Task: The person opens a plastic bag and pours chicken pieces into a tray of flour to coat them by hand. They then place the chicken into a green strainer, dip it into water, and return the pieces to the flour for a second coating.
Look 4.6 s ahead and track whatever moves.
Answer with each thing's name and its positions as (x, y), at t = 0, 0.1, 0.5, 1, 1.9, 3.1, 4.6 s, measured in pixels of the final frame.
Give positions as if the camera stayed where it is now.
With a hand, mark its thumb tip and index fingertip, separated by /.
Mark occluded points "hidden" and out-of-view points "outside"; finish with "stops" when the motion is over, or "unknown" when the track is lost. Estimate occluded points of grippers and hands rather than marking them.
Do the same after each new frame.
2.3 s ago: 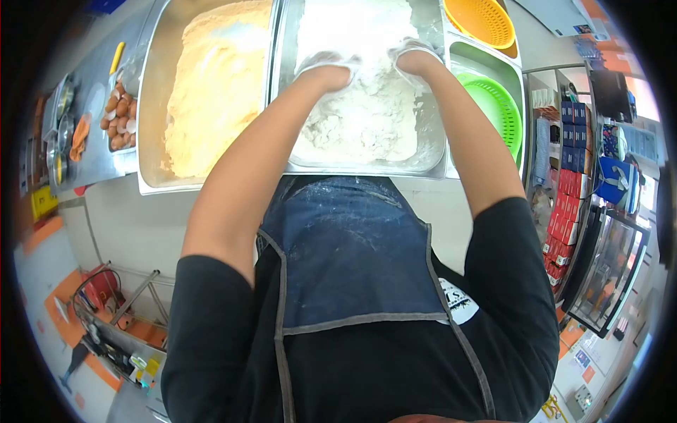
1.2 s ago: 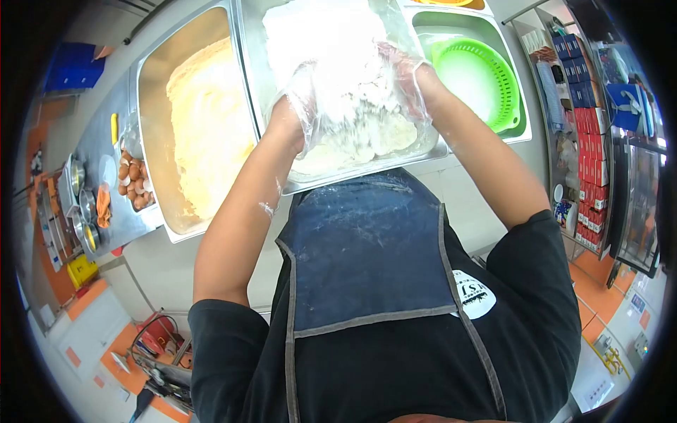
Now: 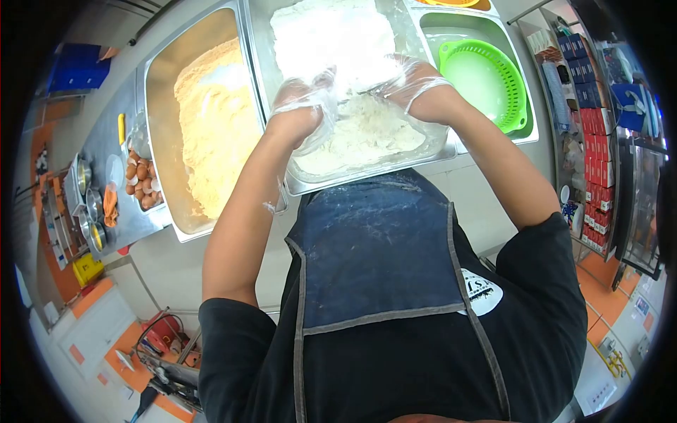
flour-coated chicken pieces: (358, 76) (359, 80) (359, 104) (362, 105) (357, 108) (360, 131) (362, 118)
left hand: (337, 71)/(323, 92) (339, 76)/(327, 94) (345, 83)/(340, 87) (352, 80)/(357, 89) (352, 88)/(358, 93) (336, 114)/(340, 115) (331, 76)/(344, 86)
right hand: (383, 82)/(373, 70) (383, 89)/(372, 78) (376, 86)/(373, 75) (363, 83)/(359, 82) (355, 105)/(359, 103) (386, 108)/(384, 102) (381, 91)/(379, 89)

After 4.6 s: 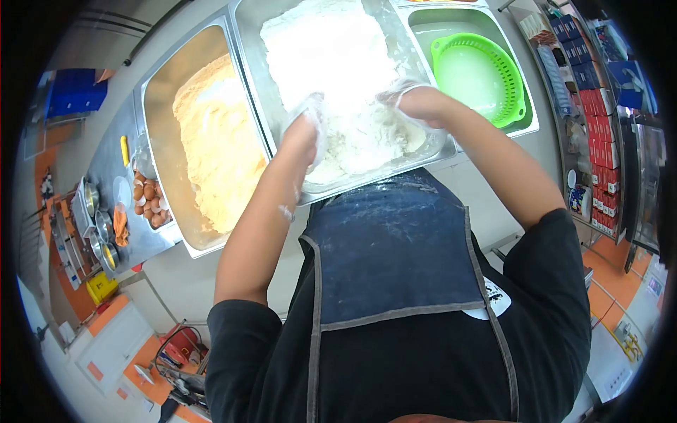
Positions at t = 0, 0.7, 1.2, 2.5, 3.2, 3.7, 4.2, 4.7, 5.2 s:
flour-coated chicken pieces: (360, 125) (350, 104) (346, 85) (363, 81) (356, 144) (348, 91) (363, 65) (372, 95) (362, 118)
left hand: (325, 86)/(339, 93) (327, 100)/(327, 97) (321, 99)/(315, 89) (352, 96)/(330, 96) (324, 111)/(331, 118) (327, 55)/(332, 64) (325, 93)/(329, 79) (333, 80)/(331, 76) (332, 81)/(346, 86)
right hand: (376, 96)/(375, 93) (363, 89)/(360, 73) (374, 84)/(368, 64) (382, 69)/(378, 63) (366, 108)/(360, 110) (357, 68)/(355, 58) (371, 77)/(368, 61) (392, 62)/(392, 44) (356, 86)/(348, 89)

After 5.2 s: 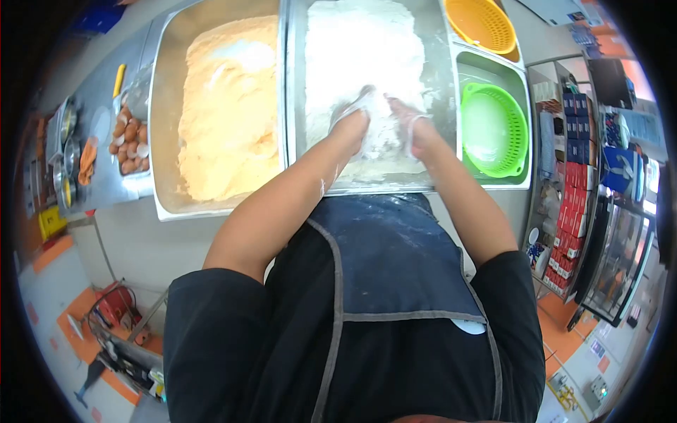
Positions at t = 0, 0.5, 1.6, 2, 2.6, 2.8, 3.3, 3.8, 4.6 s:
flour-coated chicken pieces: (384, 129) (427, 77) (381, 119) (376, 159) (403, 88) (398, 92) (384, 127) (393, 114) (381, 118)
left hand: (372, 84)/(379, 93) (381, 90)/(388, 73) (393, 103)/(383, 100) (387, 110)/(384, 117) (391, 92)/(381, 75) (382, 97)/(378, 77) (374, 89)/(368, 90) (379, 98)/(370, 98) (363, 74)/(347, 83)
right hand: (392, 98)/(379, 96) (438, 102)/(442, 71) (371, 103)/(373, 104) (375, 112)/(365, 116) (426, 102)/(430, 79) (418, 99)/(420, 84) (407, 122)/(402, 107) (406, 114)/(413, 92) (417, 102)/(412, 99)

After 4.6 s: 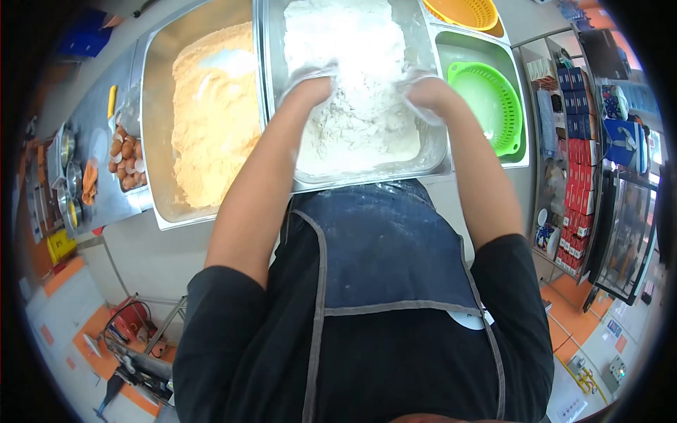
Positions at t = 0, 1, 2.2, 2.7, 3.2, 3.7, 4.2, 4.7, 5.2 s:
flour-coated chicken pieces: (365, 108) (382, 87) (364, 111) (364, 145) (364, 115) (360, 114) (358, 137) (360, 98) (359, 118)
left hand: (340, 66)/(327, 78) (365, 83)/(356, 88) (356, 54)/(344, 52) (345, 112)/(342, 106) (345, 68)/(361, 73) (334, 74)/(358, 80) (337, 78)/(352, 88) (338, 61)/(339, 68) (326, 88)/(325, 80)
right hand: (400, 88)/(396, 86) (413, 98)/(412, 97) (381, 67)/(385, 64) (375, 116)/(374, 110) (390, 72)/(376, 73) (382, 87)/(372, 93) (391, 90)/(387, 95) (384, 102)/(385, 73) (387, 99)/(384, 83)

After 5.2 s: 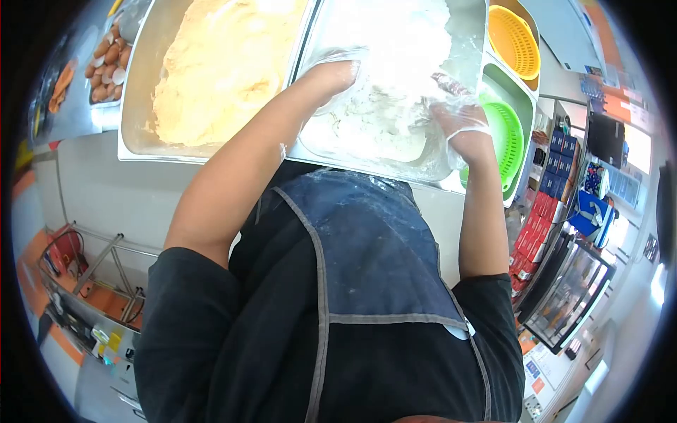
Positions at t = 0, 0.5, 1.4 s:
flour-coated chicken pieces: (389, 106) (386, 123) (441, 96)
left hand: (369, 62)/(366, 53) (383, 98)/(378, 98) (432, 100)/(413, 94)
right hand: (433, 102)/(432, 85) (397, 107)/(393, 96) (452, 109)/(447, 101)

